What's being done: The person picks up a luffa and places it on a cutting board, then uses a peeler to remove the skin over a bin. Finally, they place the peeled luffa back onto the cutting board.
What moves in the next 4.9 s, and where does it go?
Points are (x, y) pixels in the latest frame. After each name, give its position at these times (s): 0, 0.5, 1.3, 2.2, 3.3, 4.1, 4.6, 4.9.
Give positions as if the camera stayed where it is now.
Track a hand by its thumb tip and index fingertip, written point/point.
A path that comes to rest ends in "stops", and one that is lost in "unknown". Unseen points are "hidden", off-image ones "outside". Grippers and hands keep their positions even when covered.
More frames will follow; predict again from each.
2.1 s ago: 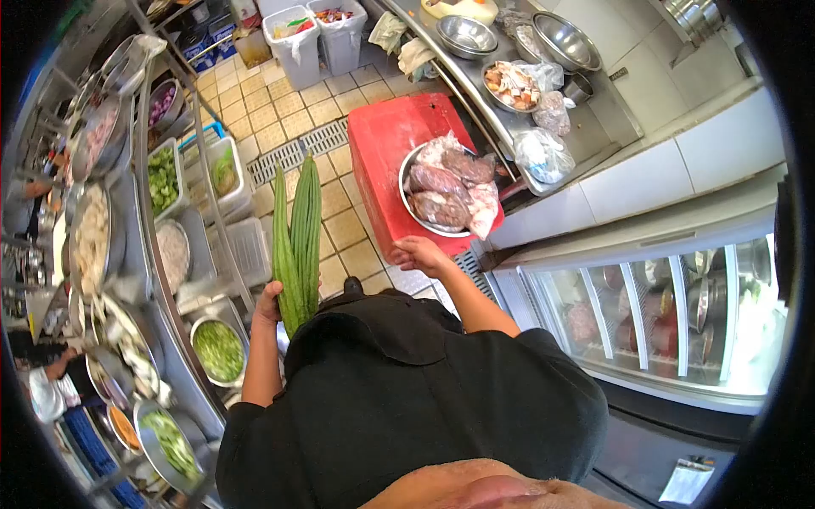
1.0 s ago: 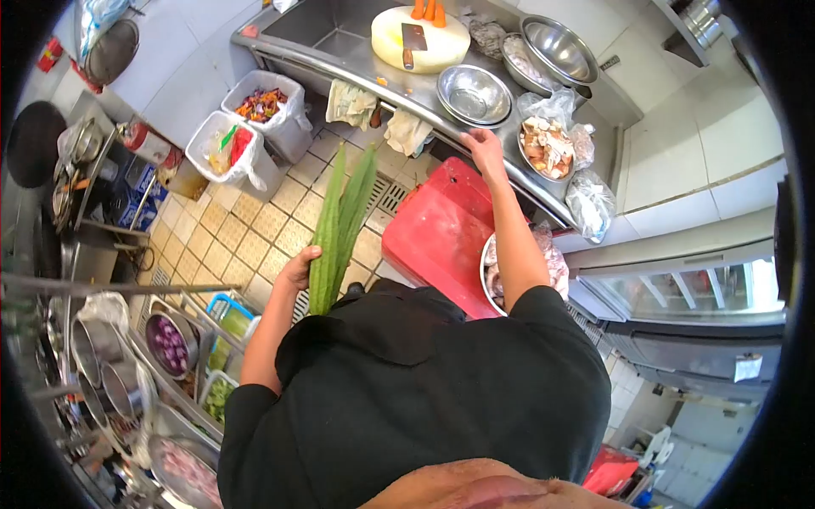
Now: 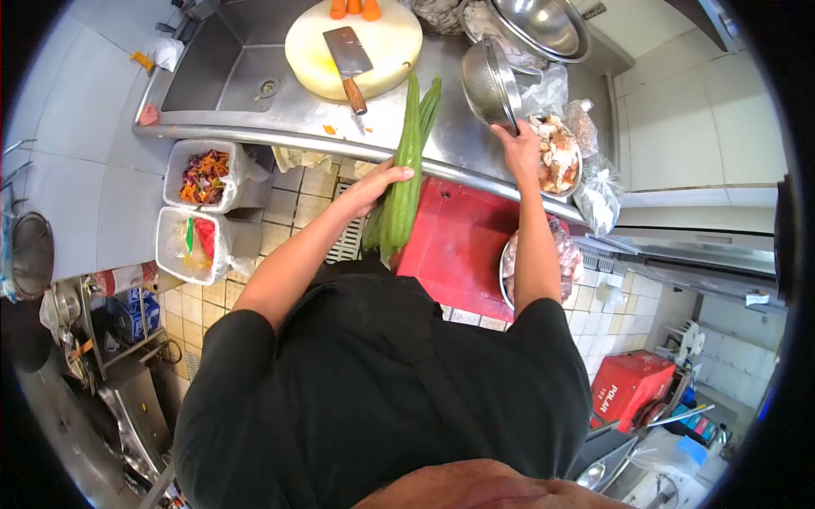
long green ridged luffa: (405, 172) (462, 117) (466, 110) stops
long green ridged luffa: (424, 125) (479, 121) (502, 116) stops
long green ridged luffa: (385, 210) (444, 89) (435, 92) stops
nested steel bowls: (492, 85) (517, 134) hidden hidden outside (531, 16) stops
peeled carrot pieces: (354, 8) (354, 8) (354, 8) (355, 2) (364, 10) outside (534, 17) (537, 30)
left hand: (412, 173)/(411, 163) (465, 128)/(429, 90) (221, 9)/outside (332, 0)/outside outside outside unknown
right hand: (496, 128)/(503, 127) (509, 190)/(519, 187) unknown

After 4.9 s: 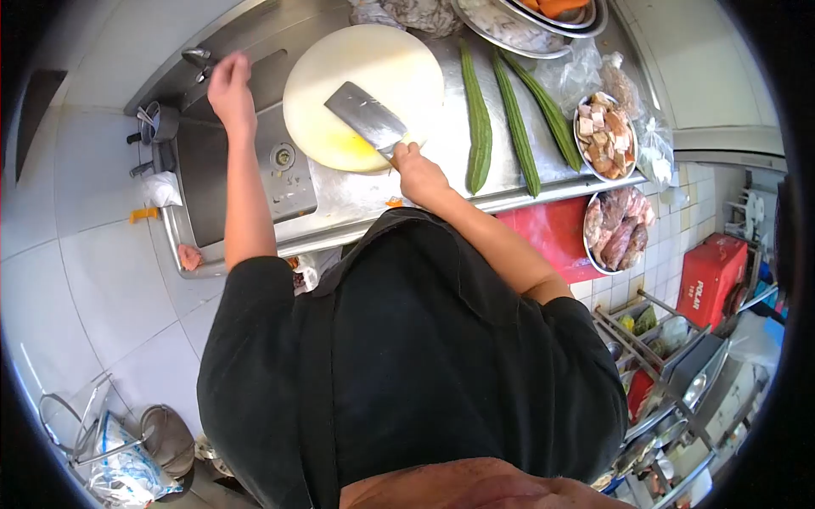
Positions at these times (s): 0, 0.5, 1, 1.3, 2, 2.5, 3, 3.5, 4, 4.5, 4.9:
long green ridged luffa: (516, 125) (516, 125) (516, 125) (516, 125) (516, 125) (516, 124) (457, 155) (284, 292) (262, 340) (260, 366) (249, 364)
cleaver with wooden handle: (368, 118) (483, 140) (446, 142) (456, 125) (587, 169) (608, 158) (562, 111) (359, 133) (256, 345) (295, 281) (212, 290)
left hand: (247, 57)/(247, 54) (406, 132)/(402, 96) (299, 97)/(286, 92) (309, 111)/(288, 100) (491, 123)/(466, 100) (527, 120)/(504, 108) (468, 113)/(475, 126) (284, 290)/(283, 278) (267, 347)/(272, 346) (260, 370)/(260, 365) (257, 389)/(239, 392)
right hand: (395, 174)/(404, 157) (476, 193)/(491, 175) (465, 217)/(471, 192) (469, 206)/(481, 178) (563, 219)/(564, 217) (587, 208)/(588, 204) (558, 173)/(559, 175) (377, 219)/(381, 213) (262, 346)/(256, 340) (302, 300)/(312, 287) (220, 332)/(235, 328)

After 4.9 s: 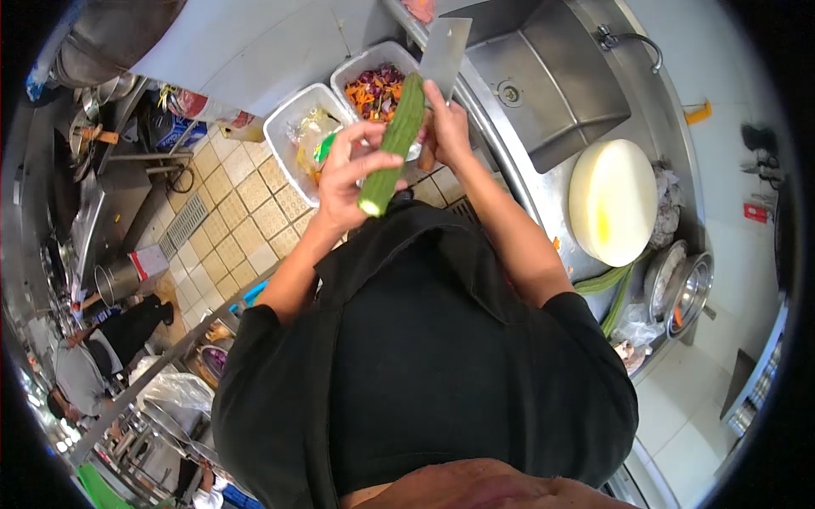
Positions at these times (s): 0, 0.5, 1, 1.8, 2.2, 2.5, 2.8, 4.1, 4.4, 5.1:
long green ridged luffa: (393, 144) (368, 136) (360, 133) (572, 170) (622, 200) (616, 196) stops
long green ridged luffa: (616, 305) (616, 305) (616, 305) (616, 305) (616, 305) (611, 317) (606, 315) (372, 168) (353, 138) (369, 135)
cleaver with wooden handle: (443, 57) (398, 34) (353, 106) (552, 264) (564, 341) (555, 366) (547, 382) (409, 146) (432, 138) (383, 91)
left hand: (402, 185)/(399, 157) (386, 127)/(382, 113) (369, 145)/(358, 133) (563, 193)/(574, 166) (630, 224)/(645, 216) (624, 319)/(611, 313) (622, 319)/(610, 317) (390, 175)/(375, 168) (370, 142)/(350, 128) (373, 163)/(361, 154)
right hand: (430, 87)/(423, 105) (375, 97)/(390, 92) (410, 132)/(405, 116) (541, 299)/(537, 301) (549, 356)/(544, 354) (543, 369)/(537, 368) (536, 379)/(530, 379) (449, 172)/(450, 165) (446, 171)/(455, 181) (414, 130)/(414, 121)

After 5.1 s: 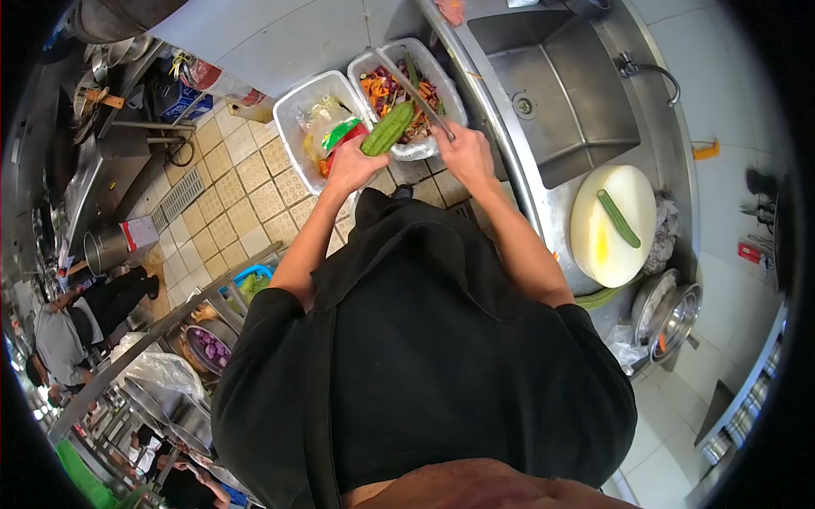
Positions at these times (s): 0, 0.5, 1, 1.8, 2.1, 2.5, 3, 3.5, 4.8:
long green ridged luffa: (387, 130) (378, 145) (368, 173) (479, 133) (478, 127) (436, 123) (400, 126) (369, 118) (355, 109)
cleaver with wooden handle: (407, 88) (387, 119) (548, 165) (636, 195) stops
metal vegetable peeler: hidden hidden hidden (765, 243) (765, 243) (746, 225) (711, 198) (428, 129) (403, 113)
left hand: (390, 159)/(377, 148) (381, 166)/(371, 153) (370, 196)/(362, 184) (486, 155)/(479, 141) (485, 151)/(474, 136) (445, 147)/(426, 135) (405, 106)/(415, 122) (356, 104)/(376, 114) (338, 94)/(359, 95)
right hand: (437, 131)/(437, 123) (440, 158)/(441, 145) (553, 216)/(553, 215) (651, 236)/(651, 226) (753, 245)/(756, 243) (759, 242)/(761, 245) (717, 216)/(716, 207) (443, 145)/(440, 139) (428, 130)/(420, 111)

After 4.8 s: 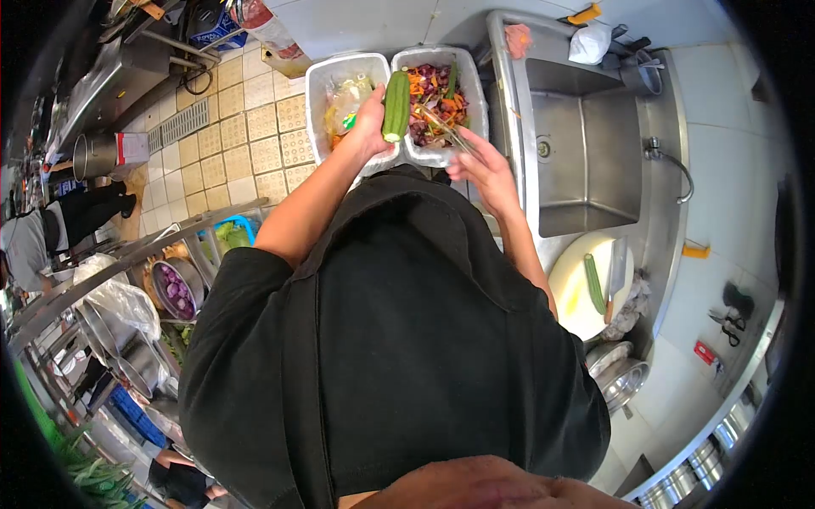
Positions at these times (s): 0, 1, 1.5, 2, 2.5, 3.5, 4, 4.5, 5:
long green ridged luffa: (396, 106) (417, 118) (424, 121) (416, 114) (406, 105) (419, 98) (415, 97) (449, 88) (430, 86)
metal vegetable peeler: (446, 131) (431, 141) (442, 114) (439, 108) (444, 92) (428, 98) (449, 88) (461, 106) (474, 125)
left hand: (387, 87)/(406, 95) (408, 98)/(424, 104) (411, 103)/(428, 110) (408, 93)/(428, 104) (398, 89)/(418, 97) (406, 83)/(426, 89) (416, 81)/(428, 90) (457, 104)/(443, 81) (436, 74)/(442, 79)
right hand: (464, 157)/(462, 134) (440, 139)/(447, 147) (447, 123)/(457, 139) (442, 104)/(449, 124) (445, 98)/(442, 111) (436, 95)/(446, 111) (447, 89)/(448, 104) (461, 99)/(465, 95) (468, 132)/(479, 130)

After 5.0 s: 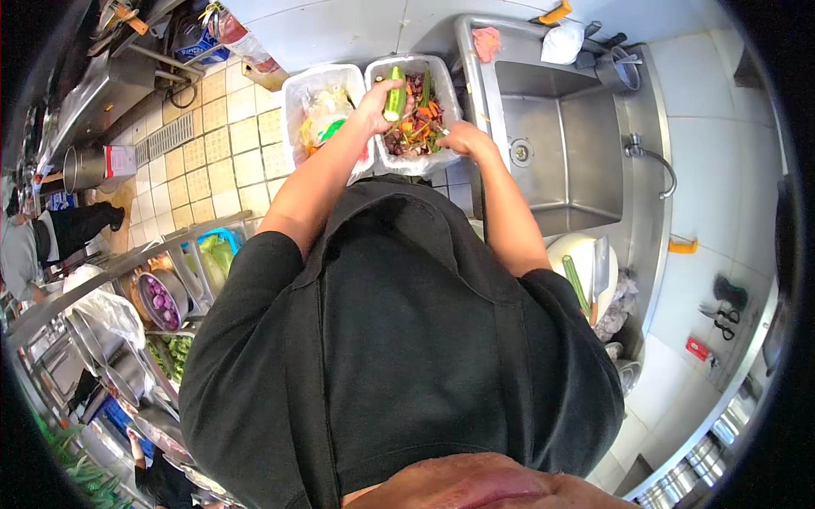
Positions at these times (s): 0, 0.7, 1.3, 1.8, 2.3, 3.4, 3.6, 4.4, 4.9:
long green ridged luffa: (395, 94) (395, 101) (396, 119) (378, 101) (380, 106) (377, 96) (377, 98) (380, 94) (390, 111)
metal vegetable peeler: (441, 131) (404, 122) (422, 78) (391, 97) (389, 109) (385, 114) (387, 104) (385, 105) (404, 85)
left hand: (400, 81)/(406, 87) (382, 86)/(403, 90) (385, 103)/(406, 114) (369, 88)/(389, 92) (371, 92)/(390, 94) (364, 81)/(384, 82) (366, 83)/(385, 86) (371, 80)/(390, 81) (380, 92)/(398, 99)
right hand: (433, 138)/(446, 135) (412, 122)/(426, 134) (423, 76)/(441, 89) (403, 97)/(415, 114) (397, 107)/(413, 125) (394, 110)/(410, 126) (395, 100)/(409, 118) (396, 99)/(410, 118) (406, 87)/(420, 106)

